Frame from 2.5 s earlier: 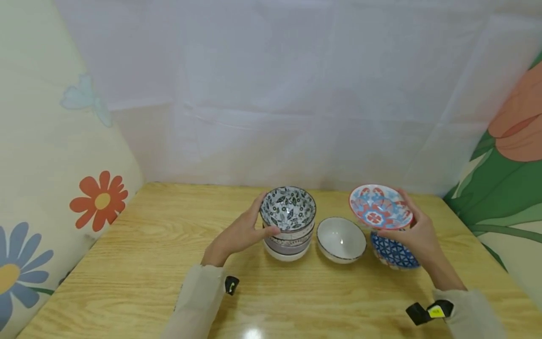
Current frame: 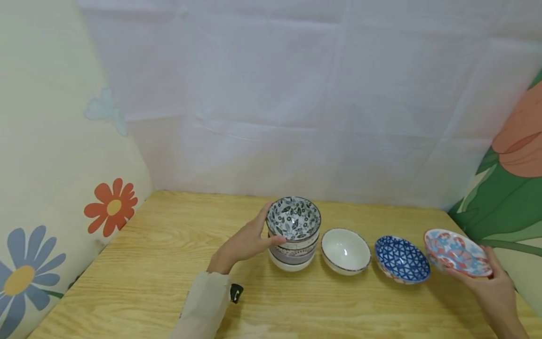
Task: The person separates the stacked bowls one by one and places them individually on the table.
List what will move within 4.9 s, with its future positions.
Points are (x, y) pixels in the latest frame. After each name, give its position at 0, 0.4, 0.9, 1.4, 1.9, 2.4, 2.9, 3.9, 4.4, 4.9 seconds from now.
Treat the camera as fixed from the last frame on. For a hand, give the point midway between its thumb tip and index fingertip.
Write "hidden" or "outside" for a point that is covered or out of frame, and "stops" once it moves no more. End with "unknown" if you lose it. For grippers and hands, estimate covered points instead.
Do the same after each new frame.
red and blue patterned dish: (457, 253) (459, 261) (459, 264) (457, 267) stops
right hand: (456, 255) (460, 261) (463, 263) (461, 266) (459, 268) (460, 273) (459, 268) (435, 246) (405, 237) unknown

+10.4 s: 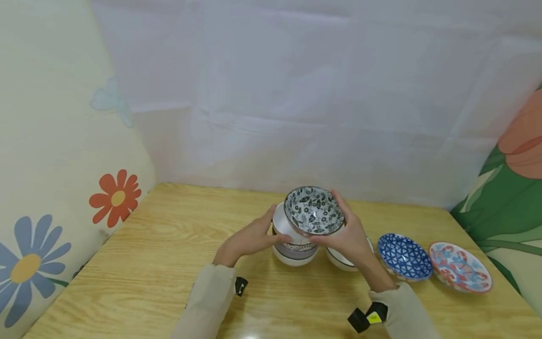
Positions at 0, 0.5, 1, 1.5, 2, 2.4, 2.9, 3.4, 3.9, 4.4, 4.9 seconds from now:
green leaf-patterned bowl: (314, 212) (319, 217) (326, 230) (329, 256) (323, 282) (311, 292) (297, 303) stops
right hand: (312, 212) (318, 217) (325, 232) (329, 258) (324, 282) (312, 291) (301, 297) (297, 299) (298, 296) stops

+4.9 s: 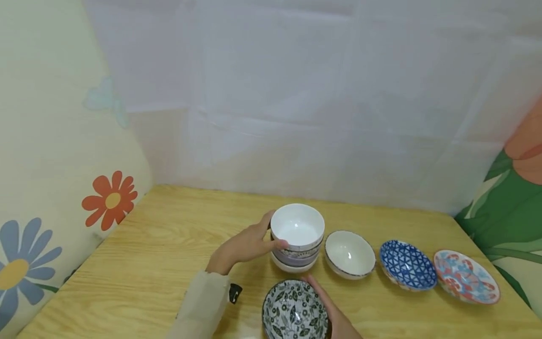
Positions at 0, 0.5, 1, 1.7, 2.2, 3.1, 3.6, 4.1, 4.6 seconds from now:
plain white bowl: (297, 227) (297, 227) (297, 227) (299, 228) (298, 227) (299, 228) (299, 226) (306, 227) (315, 232)
right hand: (298, 303) (305, 293) (310, 250) (298, 227) (293, 226) (294, 229) (295, 227) (301, 225) (311, 230)

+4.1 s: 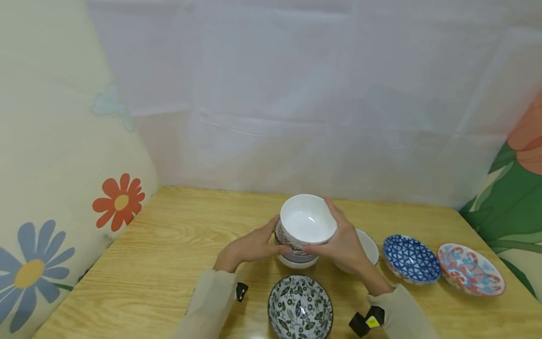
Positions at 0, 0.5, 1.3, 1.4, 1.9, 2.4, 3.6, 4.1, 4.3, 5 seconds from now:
plain white bowl: (308, 220) (317, 225) (340, 241) (343, 244) (354, 258) (365, 278) (371, 303) stops
right hand: (304, 221) (314, 225) (337, 243) (340, 246) (350, 261) (361, 277) (369, 299) (370, 301) stops

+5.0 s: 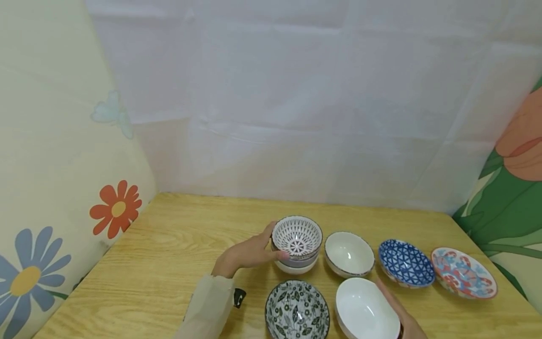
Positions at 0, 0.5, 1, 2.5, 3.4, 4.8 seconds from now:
right hand: (369, 306) (370, 306) (369, 303) (368, 282) (351, 247) (304, 234)

